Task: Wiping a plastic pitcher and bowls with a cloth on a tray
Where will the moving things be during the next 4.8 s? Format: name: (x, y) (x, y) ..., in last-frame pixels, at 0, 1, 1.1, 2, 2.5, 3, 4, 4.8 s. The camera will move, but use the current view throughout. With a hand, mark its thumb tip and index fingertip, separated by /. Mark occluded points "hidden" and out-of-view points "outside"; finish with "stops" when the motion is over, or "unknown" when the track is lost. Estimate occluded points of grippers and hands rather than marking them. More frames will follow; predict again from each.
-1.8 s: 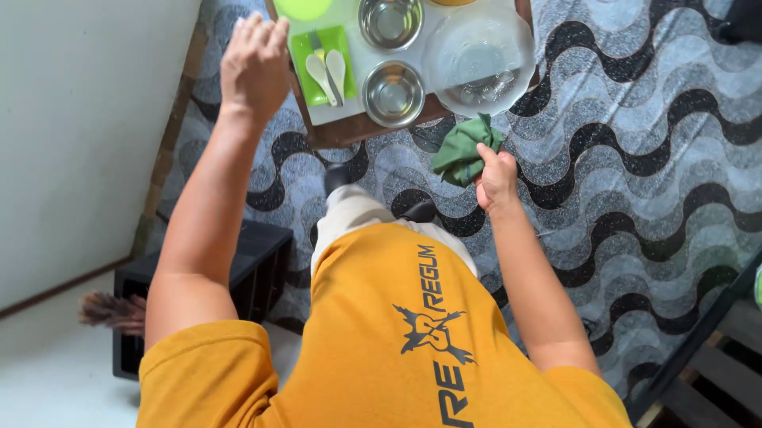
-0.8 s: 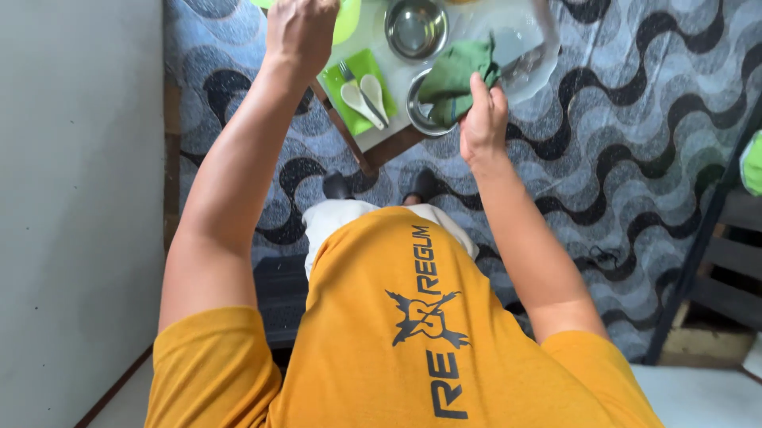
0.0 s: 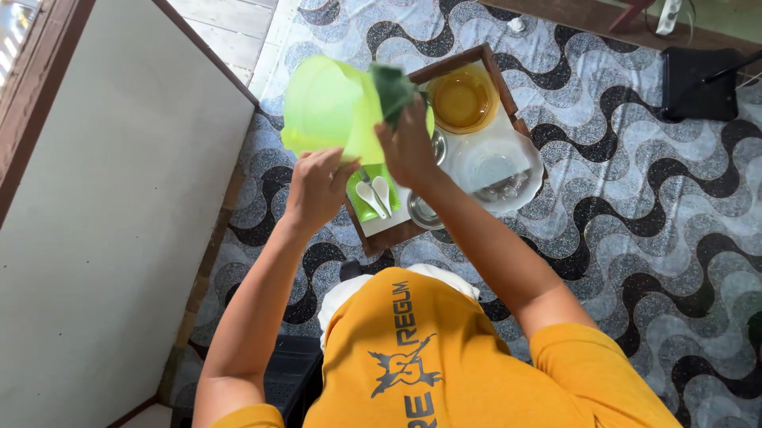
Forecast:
lime green plastic pitcher: (351, 113) (375, 157) (387, 155) (372, 139) (369, 124) (378, 105) (381, 97) (392, 114)
dark green cloth: (393, 92) (386, 140) (381, 141) (382, 139) (378, 115) (359, 100) (381, 86) (365, 118)
left hand: (356, 164)/(350, 161) (398, 200)/(401, 189) (397, 199)/(401, 192) (373, 177)/(368, 161) (343, 137)/(345, 135) (338, 122)/(347, 119) (358, 146)/(350, 115) (347, 131)/(362, 122)
right hand: (372, 130)/(385, 83) (398, 164)/(384, 129) (394, 172)/(379, 129) (389, 192)/(373, 134) (379, 176)/(369, 114) (357, 146)/(349, 107) (371, 122)/(363, 88) (369, 136)/(362, 100)

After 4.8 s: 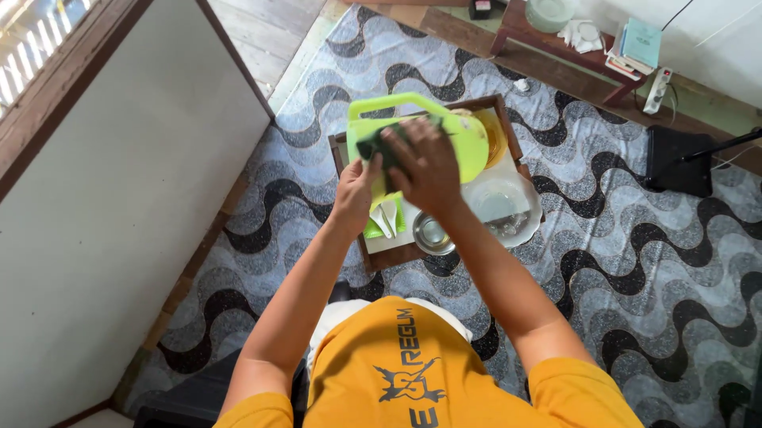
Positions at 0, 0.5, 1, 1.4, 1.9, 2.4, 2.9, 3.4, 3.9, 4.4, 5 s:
lime green plastic pitcher: (414, 147) (420, 151) (440, 158) (419, 163) (413, 181) (409, 187) (405, 183) (407, 191) (401, 199) (386, 167) (374, 169)
dark green cloth: (393, 145) (423, 139) (459, 144) (453, 144) (444, 162) (417, 145) (438, 137) (437, 128) (437, 176) (411, 188) (419, 149)
left hand: (373, 155)/(387, 150) (395, 161)/(398, 144) (410, 165)/(425, 170) (418, 186)/(422, 179) (410, 194)/(415, 177) (412, 194)/(415, 183) (406, 196)/(409, 182) (412, 213)/(403, 207) (381, 204)/(380, 197) (373, 178)/(373, 178) (353, 198)/(362, 183)
right hand: (394, 162)/(393, 129) (412, 159)/(417, 125) (436, 164)/(440, 135) (444, 157)/(444, 133) (451, 160)/(451, 151) (425, 153)/(420, 140) (451, 131)/(450, 119) (468, 131)/(466, 120) (427, 190)/(432, 184) (411, 192)/(410, 184) (400, 179)/(402, 150)

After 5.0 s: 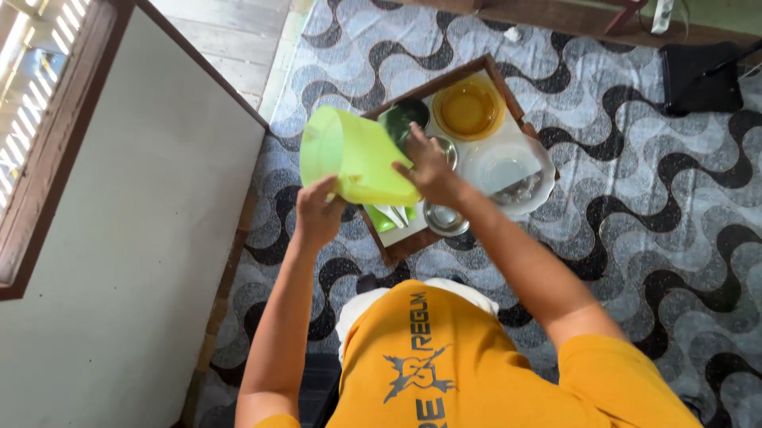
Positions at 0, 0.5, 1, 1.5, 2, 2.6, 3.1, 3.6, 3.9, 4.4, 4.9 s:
lime green plastic pitcher: (361, 159) (382, 174) (382, 186) (355, 164) (370, 152) (370, 159) (367, 168) (373, 170) (372, 165) (375, 155) (367, 163)
dark green cloth: (402, 128) (418, 142) (431, 138) (394, 133) (386, 144) (379, 148) (396, 125) (418, 130) (377, 159) (363, 161) (400, 128)
left hand: (346, 193)/(352, 177) (352, 200)/(355, 183) (378, 218)/(377, 189) (365, 197)/(360, 171) (378, 198)/(372, 180) (382, 208)/(378, 199) (379, 209)/(376, 203) (384, 210)/(384, 183) (377, 200)/(375, 181) (382, 207)/(380, 190) (386, 207)/(386, 193)
right hand: (389, 164)/(385, 133) (425, 156)/(412, 153) (427, 148)/(422, 150) (387, 179)/(371, 153) (393, 159)/(375, 143) (383, 150)/(372, 125) (396, 137)/(393, 115) (426, 130)/(432, 119) (386, 169)/(379, 140) (373, 171)/(359, 141) (409, 136)/(403, 109)

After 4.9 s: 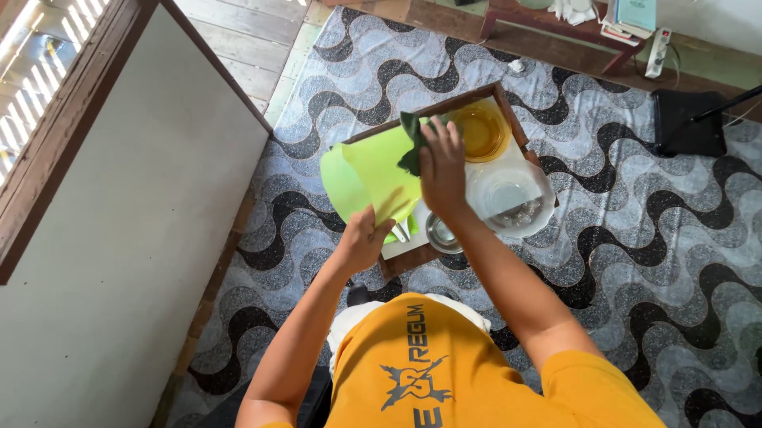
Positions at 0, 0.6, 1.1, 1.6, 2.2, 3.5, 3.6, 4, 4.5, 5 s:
lime green plastic pitcher: (376, 175) (397, 180) (386, 193) (394, 168) (382, 173) (385, 189) (402, 190) (380, 197) (396, 177) (394, 182)
dark green cloth: (412, 144) (383, 176) (422, 163) (372, 185) (395, 155) (416, 170) (370, 187) (395, 182) (416, 171) (406, 178)
left hand: (392, 220)/(393, 205) (397, 227)/(398, 213) (386, 208)/(392, 202) (389, 228)/(390, 220) (390, 225)/(392, 214) (390, 226)/(386, 212) (392, 224)/(388, 207) (388, 207)/(391, 189) (393, 205)/(394, 199) (399, 227)/(403, 210)
right hand: (420, 152)/(416, 126) (394, 176)/(390, 149) (434, 167)/(435, 145) (382, 202)/(367, 174) (406, 166)/(400, 139) (391, 178)/(386, 159) (380, 200)/(369, 175) (398, 204)/(388, 179) (421, 192)/(417, 172) (409, 182)/(402, 157)

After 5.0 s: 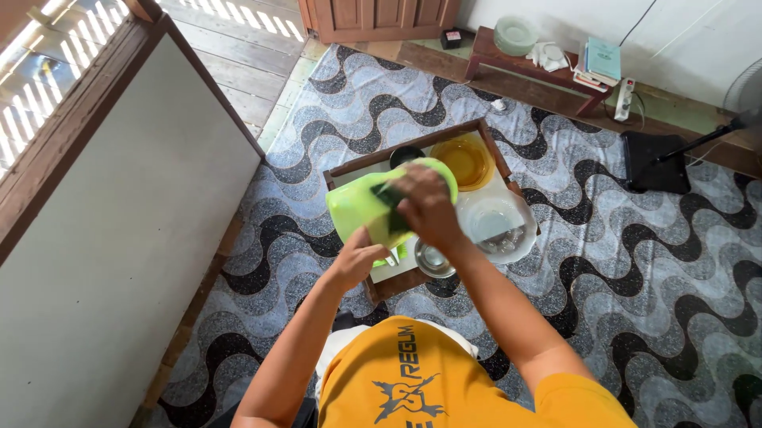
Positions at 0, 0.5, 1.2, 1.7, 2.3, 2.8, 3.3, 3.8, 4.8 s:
lime green plastic pitcher: (383, 204) (369, 207) (391, 210) (382, 211) (388, 210) (383, 217) (387, 226) (385, 223) (368, 238)
dark green cloth: (395, 201) (388, 200) (402, 203) (433, 191) (391, 204) (414, 180) (446, 204) (390, 199) (446, 177)
left hand: (387, 248)/(392, 232) (386, 247)/(388, 218) (395, 238)/(398, 220) (392, 251)/(394, 233) (392, 246)/(396, 235) (387, 251)/(395, 228) (374, 254)/(383, 229) (390, 256)/(392, 243) (379, 271)/(384, 253)
right hand: (398, 205)/(392, 181) (400, 205)/(389, 182) (395, 215)/(385, 188) (419, 195)/(416, 173) (393, 217)/(388, 193) (421, 187)/(420, 171) (458, 208)/(438, 207) (396, 214)/(386, 194) (479, 159)/(467, 153)

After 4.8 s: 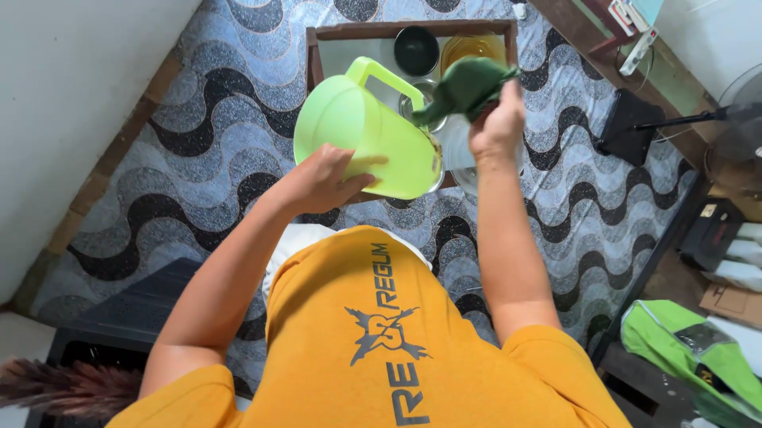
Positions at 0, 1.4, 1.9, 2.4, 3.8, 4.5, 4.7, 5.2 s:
lime green plastic pitcher: (367, 140) (373, 133) (366, 137) (353, 128) (322, 116) (358, 116) (350, 134) (323, 88)
dark green cloth: (464, 89) (419, 129) (422, 167) (434, 137) (341, 58) (390, 84) (400, 90) (345, 84)
left hand: (372, 182)/(382, 162) (383, 166)/(379, 154) (382, 178)/(374, 171) (368, 173)/(367, 168) (322, 172)/(330, 157) (343, 172)/(351, 160) (358, 187)/(352, 145) (332, 130)/(336, 110)
right hand: (511, 78)/(498, 66) (406, 130)/(419, 99) (434, 144)/(423, 136) (456, 143)/(444, 138) (369, 86)/(358, 67) (411, 77)/(389, 97) (409, 81)/(395, 95) (375, 137)/(357, 124)

